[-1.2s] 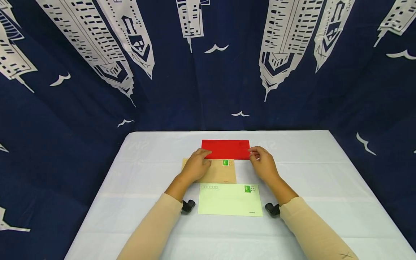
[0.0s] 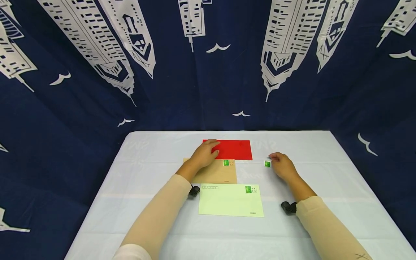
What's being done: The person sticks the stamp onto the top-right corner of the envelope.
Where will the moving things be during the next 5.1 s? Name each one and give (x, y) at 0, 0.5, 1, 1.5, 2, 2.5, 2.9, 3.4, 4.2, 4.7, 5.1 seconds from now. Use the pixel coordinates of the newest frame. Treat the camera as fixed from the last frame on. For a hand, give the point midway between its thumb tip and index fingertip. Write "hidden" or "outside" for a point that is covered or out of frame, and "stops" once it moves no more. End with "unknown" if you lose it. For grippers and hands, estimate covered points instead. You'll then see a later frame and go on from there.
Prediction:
small green postage stamp: (267, 164) (267, 164) (267, 164) (268, 163) (269, 162) (269, 161) (270, 159) (263, 154) (254, 145) (250, 143) (248, 142)
right hand: (276, 158) (276, 158) (273, 161) (274, 164) (275, 162) (276, 161) (276, 158) (270, 152) (261, 145) (256, 143) (255, 142)

